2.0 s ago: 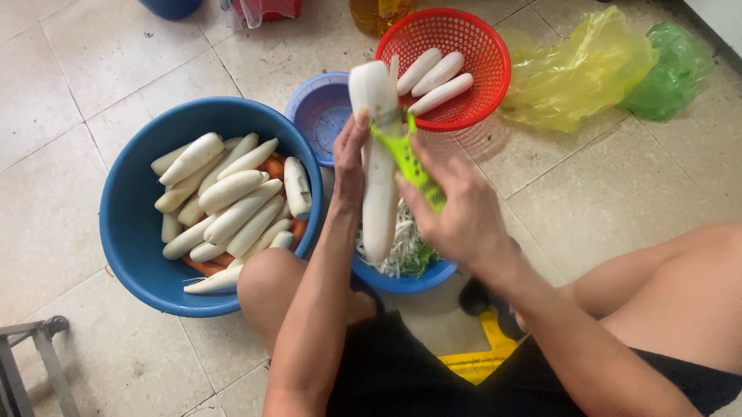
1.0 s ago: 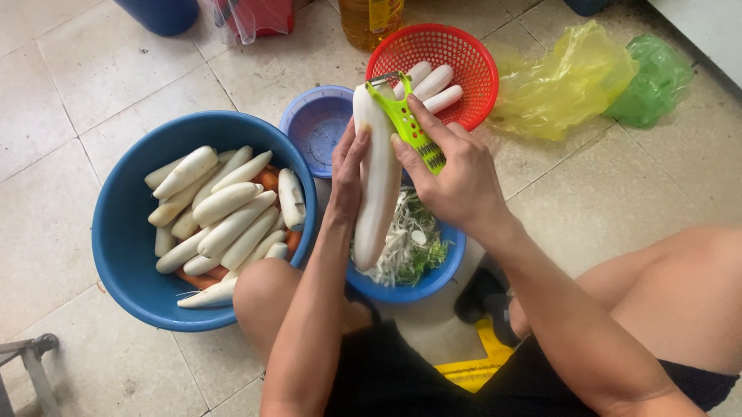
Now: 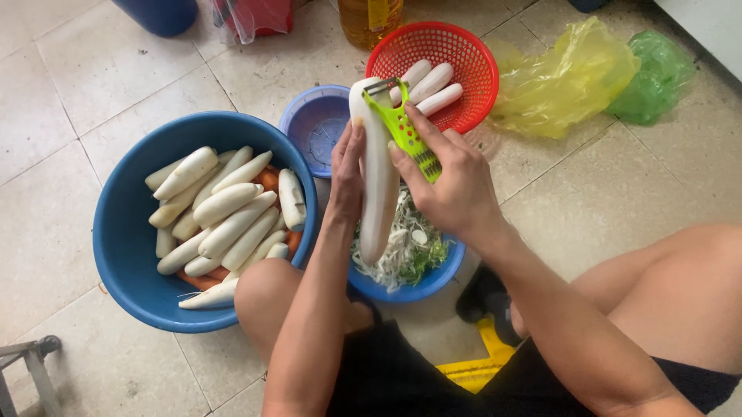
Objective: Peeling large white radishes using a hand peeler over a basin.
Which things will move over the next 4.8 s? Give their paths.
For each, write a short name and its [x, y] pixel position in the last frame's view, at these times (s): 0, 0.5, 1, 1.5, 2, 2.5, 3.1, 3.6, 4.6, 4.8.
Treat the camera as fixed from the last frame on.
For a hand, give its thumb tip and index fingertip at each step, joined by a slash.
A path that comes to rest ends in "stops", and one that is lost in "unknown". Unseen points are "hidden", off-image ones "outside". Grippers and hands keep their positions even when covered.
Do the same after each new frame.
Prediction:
large white radish: [378, 169] [353, 142] [357, 157] [379, 174] [328, 143] [367, 157] [357, 151] [379, 171] [370, 159] [348, 143]
lime green hand peeler: [403, 129] [396, 230] [409, 190] [403, 129] [419, 232] [387, 146] [413, 186] [405, 126] [391, 130] [396, 213]
left hand: [357, 126]/[376, 113] [319, 107]/[340, 101] [321, 114]/[350, 113] [355, 129]/[380, 119] [275, 111]/[313, 108] [339, 116]/[338, 92] [318, 107]/[358, 105] [361, 130]/[380, 110] [340, 115]/[361, 97] [305, 105]/[337, 100]
right hand: [397, 155]/[410, 103] [396, 252]/[401, 204] [403, 213]/[410, 167] [394, 160]/[406, 108] [414, 256]/[419, 210] [384, 176]/[394, 125] [408, 209]/[417, 162] [398, 148]/[411, 99] [387, 162]/[399, 112] [395, 234]/[399, 185]

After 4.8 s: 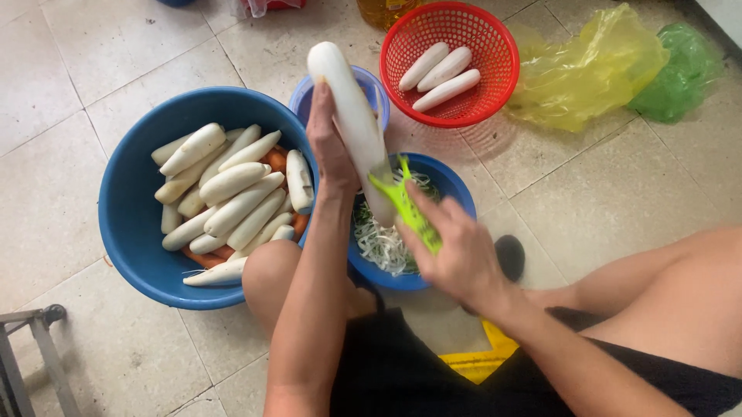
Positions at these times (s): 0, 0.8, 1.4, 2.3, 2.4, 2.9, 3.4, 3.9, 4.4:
large white radish: [359, 130] [378, 152] [327, 116] [344, 127] [352, 129] [380, 155] [332, 128] [358, 145] [371, 159]
lime green hand peeler: [406, 205] [406, 106] [432, 237] [429, 227] [421, 195] [407, 110] [438, 243] [428, 154] [416, 137]
left hand: [317, 88]/[350, 84] [355, 109]/[383, 92] [263, 82]/[305, 70] [288, 82]/[331, 74] [303, 81]/[344, 77] [351, 107]/[381, 95] [269, 83]/[311, 71] [318, 86]/[351, 79] [346, 94]/[383, 95]
right hand: [404, 227]/[411, 176] [397, 131]/[415, 77] [424, 263]/[431, 219] [424, 250]/[429, 200] [416, 220]/[424, 170] [399, 138]/[415, 86] [431, 263]/[438, 218] [415, 176]/[432, 133] [409, 158]/[427, 109]

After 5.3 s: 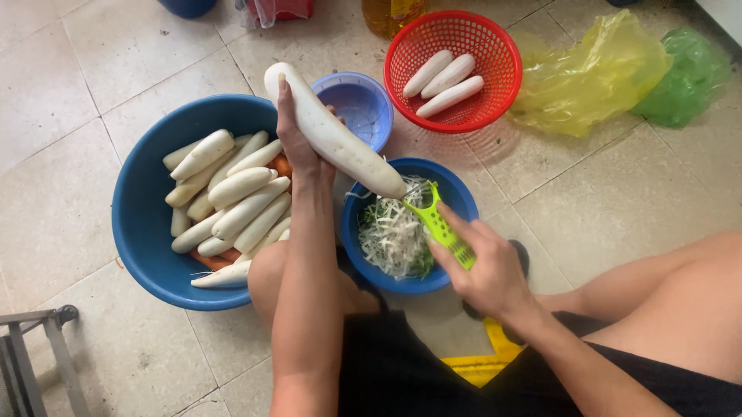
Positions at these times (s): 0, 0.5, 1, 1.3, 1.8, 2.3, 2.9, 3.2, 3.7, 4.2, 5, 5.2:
large white radish: [329, 138] [366, 157] [371, 162] [327, 135] [328, 140] [360, 156] [341, 142] [339, 148] [351, 154] [363, 158] [343, 162] [343, 163]
lime green hand peeler: [438, 225] [403, 156] [390, 139] [428, 262] [436, 206] [386, 115] [435, 226] [439, 240] [427, 234] [408, 195] [439, 220] [429, 224]
left hand: [277, 84]/[317, 91] [328, 94]/[368, 103] [338, 100]/[367, 105] [266, 88]/[312, 88] [277, 86]/[327, 92] [331, 96]/[359, 93] [296, 89]/[331, 91] [294, 97]/[323, 102] [317, 99]/[322, 100] [342, 100]/[327, 102] [309, 107]/[314, 106] [307, 113]/[315, 114]
right hand: [438, 245]/[444, 202] [397, 182]/[409, 134] [387, 170]/[400, 121] [423, 278]/[428, 233] [431, 229]/[437, 181] [379, 150]/[393, 96] [434, 252]/[439, 205] [437, 259]/[438, 215] [426, 255]/[426, 211] [410, 222]/[411, 180] [434, 236]/[441, 203] [427, 236]/[434, 203]

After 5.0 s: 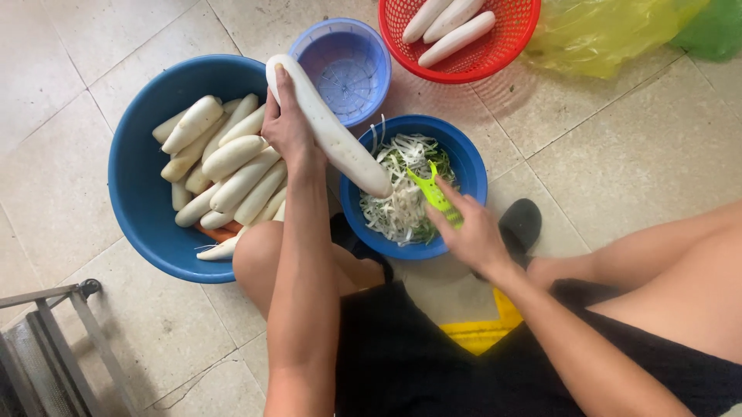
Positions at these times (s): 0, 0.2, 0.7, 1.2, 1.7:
large white radish: [326, 130] [327, 131] [361, 149] [359, 146] [354, 159]
lime green hand peeler: [434, 192] [422, 197] [428, 166] [442, 157] [426, 181]
left hand: [277, 69]/[287, 65] [278, 76]/[291, 75] [327, 86]/[347, 95] [319, 91]/[339, 102] [321, 103]/[339, 112]
right hand: [428, 211]/[436, 173] [419, 212]/[428, 173] [412, 175]/[435, 149] [426, 174]/[443, 149] [434, 170]/[424, 167]

